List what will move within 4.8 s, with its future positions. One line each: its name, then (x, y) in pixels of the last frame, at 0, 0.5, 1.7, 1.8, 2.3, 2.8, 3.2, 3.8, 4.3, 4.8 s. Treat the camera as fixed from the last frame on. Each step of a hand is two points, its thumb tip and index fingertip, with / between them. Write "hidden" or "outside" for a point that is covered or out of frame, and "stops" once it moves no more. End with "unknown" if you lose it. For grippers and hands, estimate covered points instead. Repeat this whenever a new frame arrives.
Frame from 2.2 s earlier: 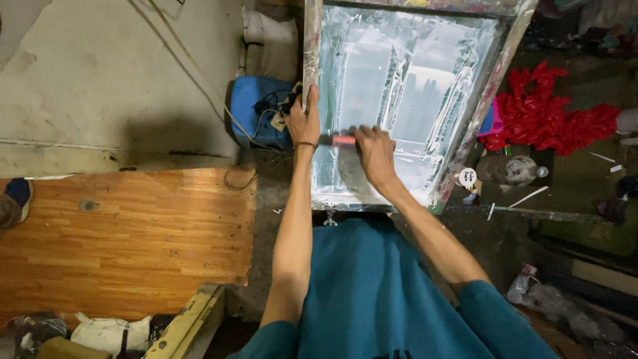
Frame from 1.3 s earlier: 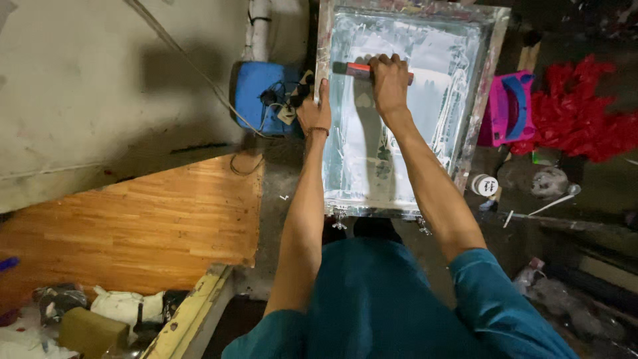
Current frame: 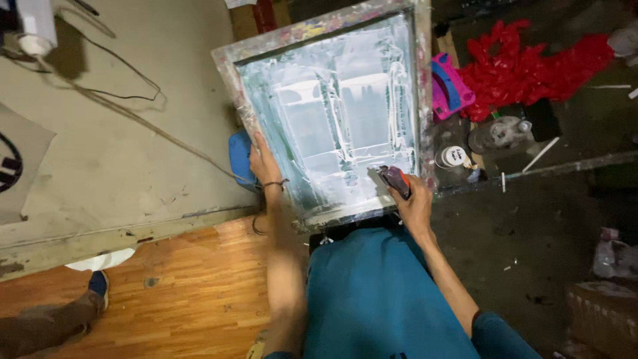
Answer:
paint-stained screen printing frame: (339, 122) (337, 126) (334, 121) (332, 120) (327, 130) (339, 131) stops
squeegee with orange-striped handle: (398, 182) (426, 171) (413, 170) (411, 168) (412, 168) (409, 169) (408, 167) (410, 169) (407, 169) (414, 143)
right hand: (387, 189)/(397, 180) (414, 176)/(425, 175) (404, 170)/(416, 164) (405, 171)/(416, 166) (412, 169)/(415, 161) (408, 167)/(417, 163) (409, 167)/(417, 164) (407, 171)/(415, 167) (403, 169)/(412, 163) (407, 149)/(420, 140)

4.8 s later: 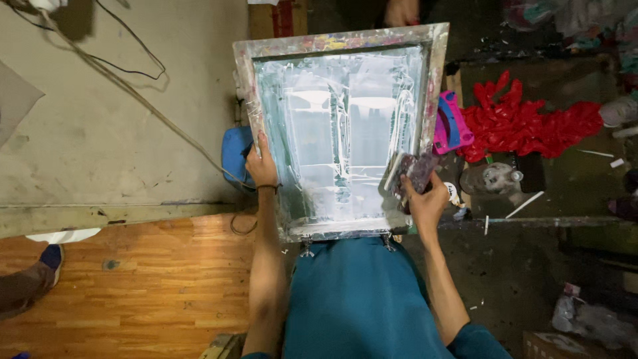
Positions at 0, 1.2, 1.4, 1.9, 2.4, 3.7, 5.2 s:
paint-stained screen printing frame: (339, 142) (341, 139) (341, 138) (341, 139) (341, 136) (350, 134) (344, 133)
squeegee with orange-striped handle: (411, 174) (381, 186) (380, 192) (410, 125) (372, 171) (341, 90) (313, 135)
left hand: (259, 135)/(264, 138) (262, 136)/(264, 136) (261, 137)/(262, 136) (261, 137)/(266, 140) (262, 133)/(268, 141) (267, 138)/(272, 139) (268, 136)/(275, 148)
right hand: (403, 177)/(416, 172) (378, 199)/(385, 187) (377, 204)/(385, 194) (402, 141)/(413, 128) (370, 172)/(363, 165) (347, 92)/(342, 79) (319, 137)/(306, 125)

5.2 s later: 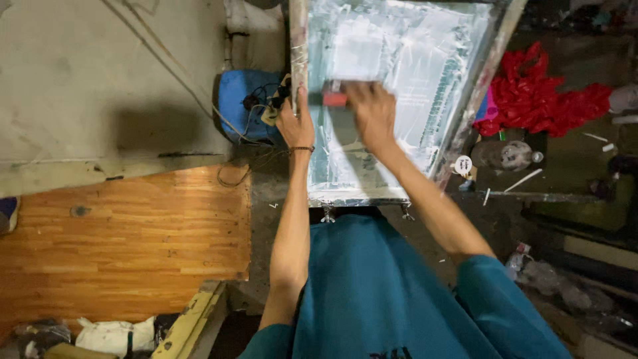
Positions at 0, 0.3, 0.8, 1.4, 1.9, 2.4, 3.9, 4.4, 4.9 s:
paint-stained screen printing frame: (387, 96) (383, 99) (369, 102) (382, 98) (394, 104) (386, 97) (377, 106) (380, 96) (381, 100)
squeegee with orange-striped handle: (353, 95) (378, 156) (405, 72) (394, 148) (373, 96) (355, 72) (423, 170) (406, 160) (352, 146)
left hand: (301, 91)/(302, 104) (301, 89)/(300, 88) (296, 87)/(294, 98) (297, 83)/(298, 96) (301, 99)/(297, 103) (301, 87)/(299, 95) (292, 91)/(291, 95) stops
right hand: (358, 98)/(346, 83) (381, 160)/(377, 149) (402, 71)/(396, 63) (396, 159)/(392, 141) (377, 109)/(370, 85) (361, 79)/(349, 64) (417, 177)/(427, 170) (395, 174)/(406, 166) (347, 160)/(357, 151)

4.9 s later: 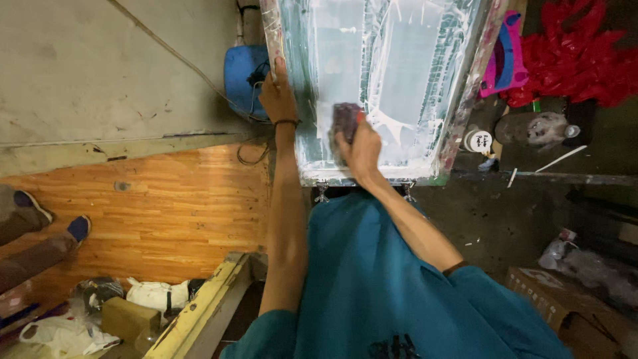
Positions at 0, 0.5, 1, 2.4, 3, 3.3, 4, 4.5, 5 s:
squeegee with orange-striped handle: (347, 121) (328, 119) (364, 135) (351, 133) (384, 130) (398, 128) (402, 149) (424, 136) (430, 117)
right hand: (342, 135)/(353, 125) (325, 131)/(337, 117) (359, 146)/(369, 124) (354, 139)/(344, 123) (384, 143)/(387, 124) (399, 141)/(404, 123) (400, 153)/(396, 141) (420, 149)/(428, 129) (426, 130)/(435, 115)

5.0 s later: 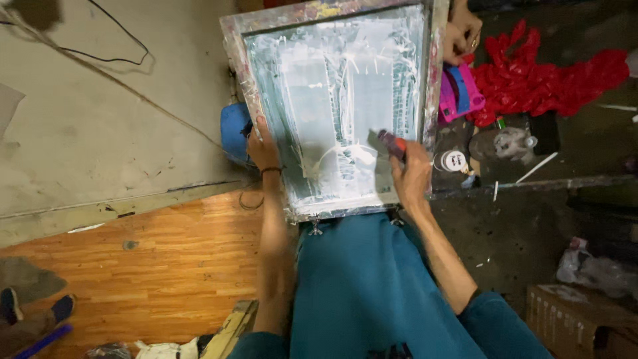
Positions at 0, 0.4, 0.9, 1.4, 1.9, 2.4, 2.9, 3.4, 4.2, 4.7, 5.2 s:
squeegee with orange-striped handle: (395, 147) (388, 41) (371, 116) (385, 103) (371, 78) (371, 142) (339, 158) (309, 80) (325, 129) (361, 160) (393, 171)
left hand: (260, 118)/(264, 121) (261, 122)/(267, 122) (261, 120)/(265, 114) (258, 115)/(268, 123) (270, 124)/(274, 131) (272, 118)/(273, 128) (262, 114)/(271, 124) (263, 119)/(268, 121) (274, 109)/(280, 131) (259, 113)/(269, 122) (257, 113)/(261, 114)
right hand: (395, 158)/(398, 144) (396, 61)/(395, 35) (365, 121)/(355, 108) (388, 115)/(383, 97) (361, 76)/(357, 72) (366, 142)/(359, 138) (331, 160)/(326, 161) (310, 83)/(289, 78) (322, 130)/(319, 130) (358, 170)/(358, 152) (385, 176)/(395, 172)

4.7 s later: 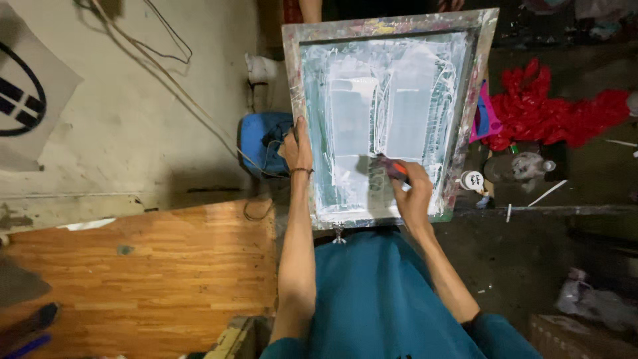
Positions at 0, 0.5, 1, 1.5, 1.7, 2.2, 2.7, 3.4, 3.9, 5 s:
paint-stained screen printing frame: (384, 125) (371, 123) (367, 129) (366, 126) (367, 125) (369, 124) (368, 122) (363, 123) (365, 131) (370, 137)
squeegee with orange-striped handle: (397, 171) (423, 184) (445, 178) (431, 178) (432, 179) (435, 182) (434, 184) (421, 189) stops
left hand: (302, 118)/(305, 130) (295, 119)/(295, 122) (294, 115)/(293, 124) (291, 119)/(294, 130) (291, 118)/(296, 131) (292, 117)/(296, 131) (293, 119)/(296, 130) (292, 120)/(293, 132) (294, 121)/(296, 126) (297, 119)/(298, 124)
right hand: (392, 181)/(395, 162) (416, 189)/(425, 185) (433, 180)/(444, 178) (422, 183)/(433, 176) (425, 185)/(434, 177) (427, 186)/(437, 180) (425, 189)/(434, 182) (414, 196)/(417, 183) (418, 200)/(416, 179) (419, 194)/(417, 176)

